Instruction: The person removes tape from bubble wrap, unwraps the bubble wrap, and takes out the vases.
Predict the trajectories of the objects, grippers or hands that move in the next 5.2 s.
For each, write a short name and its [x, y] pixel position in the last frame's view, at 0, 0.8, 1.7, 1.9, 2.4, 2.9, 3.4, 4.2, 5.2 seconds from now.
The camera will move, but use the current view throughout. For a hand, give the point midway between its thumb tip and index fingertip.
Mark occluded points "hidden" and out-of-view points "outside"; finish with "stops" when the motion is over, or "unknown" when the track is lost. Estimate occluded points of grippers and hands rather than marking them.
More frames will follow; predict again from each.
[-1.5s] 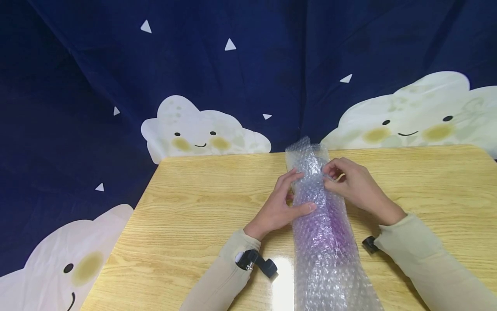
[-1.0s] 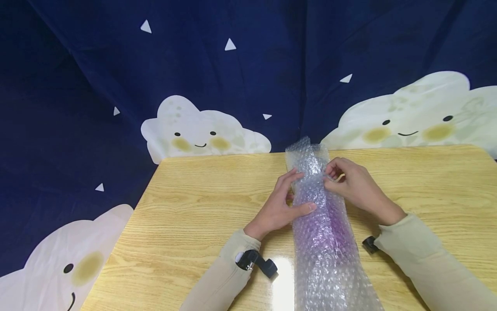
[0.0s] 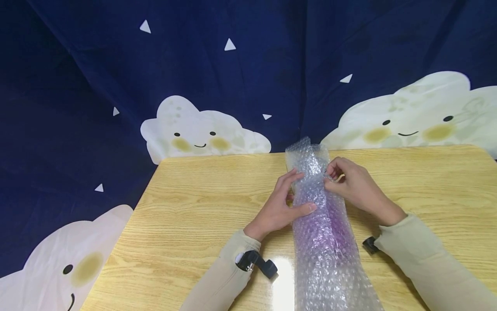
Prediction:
clear tape strip: [324, 179] [325, 179] [325, 179] [324, 179] [326, 179] [326, 179] [325, 179] [326, 179] [333, 182]

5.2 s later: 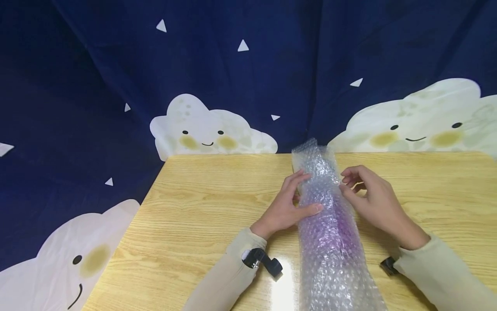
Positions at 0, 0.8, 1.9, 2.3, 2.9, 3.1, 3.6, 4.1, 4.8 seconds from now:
clear tape strip: [340, 184] [340, 198] [338, 206] [338, 206] [338, 207] [338, 207] [337, 209] [337, 213] [338, 222]
right hand: [344, 181] [345, 202] [341, 210] [342, 212] [341, 210] [341, 210] [343, 213] [343, 219] [341, 228]

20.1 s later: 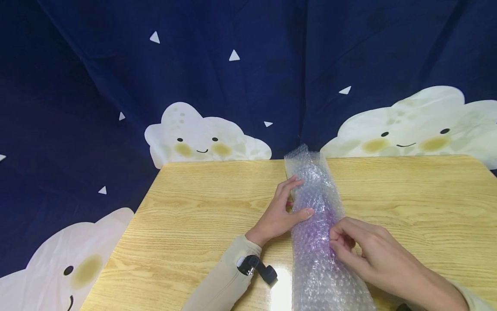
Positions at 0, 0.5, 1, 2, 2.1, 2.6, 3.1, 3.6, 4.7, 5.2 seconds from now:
clear tape strip: [329, 240] [328, 241] [326, 242] [323, 249] [323, 249] [324, 251] [328, 244] [333, 233] [341, 207] [332, 211]
right hand: [334, 245] [332, 247] [330, 248] [326, 255] [326, 257] [327, 258] [332, 248] [337, 237] [346, 208] [336, 207]

